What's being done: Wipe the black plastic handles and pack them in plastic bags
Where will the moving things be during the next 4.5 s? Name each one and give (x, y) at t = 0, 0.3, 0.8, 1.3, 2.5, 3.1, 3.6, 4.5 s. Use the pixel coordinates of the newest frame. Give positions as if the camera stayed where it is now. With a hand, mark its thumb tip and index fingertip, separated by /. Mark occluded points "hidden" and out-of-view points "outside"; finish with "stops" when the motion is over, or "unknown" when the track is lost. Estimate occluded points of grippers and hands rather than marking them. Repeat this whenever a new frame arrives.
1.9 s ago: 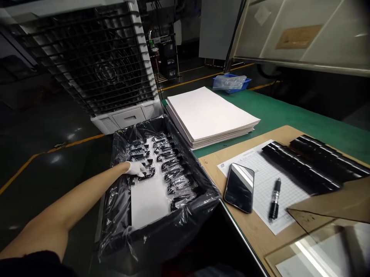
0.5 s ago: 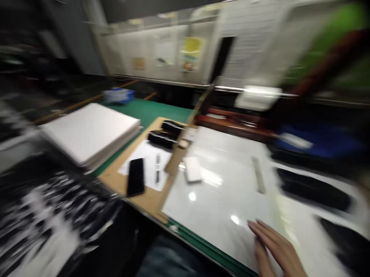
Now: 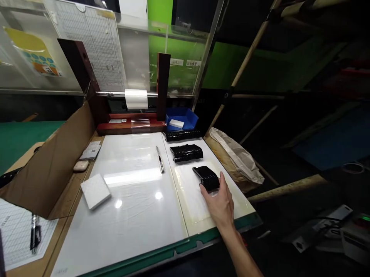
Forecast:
white sponge pad: (96, 191) (96, 191) (96, 191) (96, 191) outside (114, 255) (106, 272) (102, 258)
black plastic handle: hidden hidden (166, 204) (87, 274) (103, 256) outside outside outside
short stack of black handles: (206, 178) (197, 183) stops
right hand: (201, 185)/(222, 173) (192, 191)/(210, 176) (200, 217)/(198, 223) (115, 247)/(122, 258) outside/(87, 265) outside outside/(92, 271) (106, 269)/(81, 263)

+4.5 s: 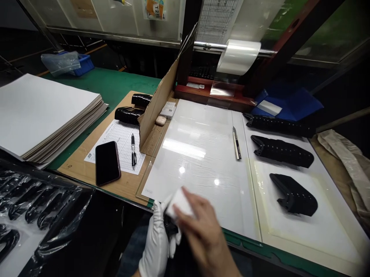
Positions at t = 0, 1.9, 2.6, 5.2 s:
white sponge pad: (180, 205) (195, 226) (201, 203) (177, 203)
black plastic handle: (169, 225) (191, 241) (182, 222) hidden
left hand: (159, 203)/(174, 195) (189, 207)/(190, 201) (188, 217)/(187, 215) unknown
right hand: (188, 217)/(175, 202) (215, 230)/(196, 214) (206, 221)/(192, 203) (181, 224)/(172, 206)

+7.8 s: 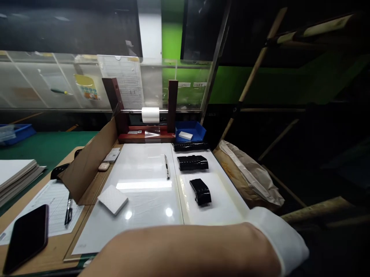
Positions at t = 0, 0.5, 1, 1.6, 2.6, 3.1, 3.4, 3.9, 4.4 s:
black plastic handle: hidden (114, 228) (109, 227) (117, 225) (146, 193) stops
clear plastic film strip: (152, 134) (152, 134) (152, 143) (153, 144) (142, 176) (143, 164) (149, 162) stops

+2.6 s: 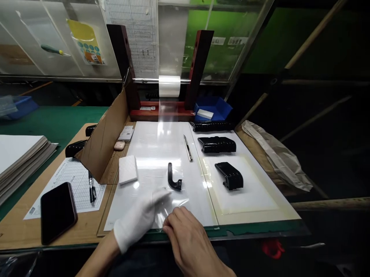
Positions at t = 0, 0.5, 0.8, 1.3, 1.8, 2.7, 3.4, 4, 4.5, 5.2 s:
white sponge pad: (128, 169) (128, 169) (128, 169) (128, 169) (128, 169) (128, 169) (182, 200) (158, 234) (170, 228) (157, 253)
black plastic handle: hidden hidden hidden hidden hidden (126, 229) (121, 226) (135, 235) (147, 243) (146, 249)
clear plastic film strip: (169, 158) (167, 144) (170, 142) stops
left hand: (167, 198)/(177, 192) (156, 170)/(163, 180) (163, 157)/(162, 163) (156, 171)/(155, 170) unknown
right hand: (170, 225)/(165, 235) (177, 174)/(177, 173) (176, 162)/(179, 157) (192, 179)/(188, 175) (246, 220)/(239, 214) (136, 211)/(144, 225) (176, 187)/(175, 182) (164, 240)/(155, 219) (161, 242)/(149, 222) (158, 246)/(147, 227)

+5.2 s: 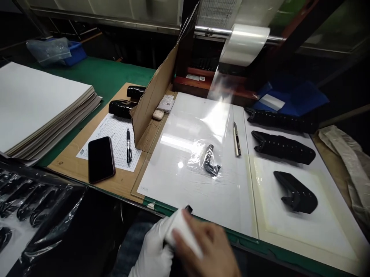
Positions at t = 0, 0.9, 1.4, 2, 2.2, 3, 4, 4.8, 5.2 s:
white sponge pad: (183, 232) (191, 219) (210, 203) (191, 236) (193, 226) (200, 200) (190, 206) (218, 204) (197, 227)
black plastic handle: (176, 227) (171, 232) (175, 221) hidden hidden (177, 222) hidden (186, 210) (190, 243)
left hand: (180, 230)/(181, 210) (178, 230)/(183, 210) (178, 225)/(182, 210) (195, 232)/(202, 219) unknown
right hand: (192, 233)/(185, 212) (199, 226)/(187, 211) (210, 211)/(207, 191) (200, 243)/(189, 228) unknown

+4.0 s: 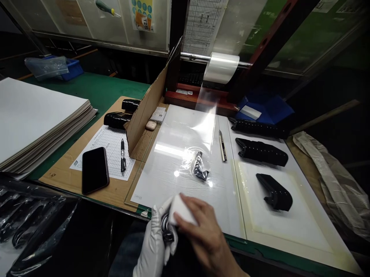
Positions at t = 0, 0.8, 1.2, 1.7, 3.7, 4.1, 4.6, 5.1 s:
white sponge pad: (182, 212) (210, 209) (191, 234) (195, 228) (222, 243) (192, 226) (189, 210) (182, 207)
black plastic handle: hidden (178, 216) (180, 245) hidden (187, 230) (171, 233) (166, 227) (163, 230)
right hand: (190, 226)/(173, 215) (205, 220)/(199, 200) (206, 239)/(189, 221) (203, 231)/(190, 214) (228, 218)/(204, 206) (188, 243)/(181, 224) (184, 234)/(172, 218) (181, 229)/(170, 212)

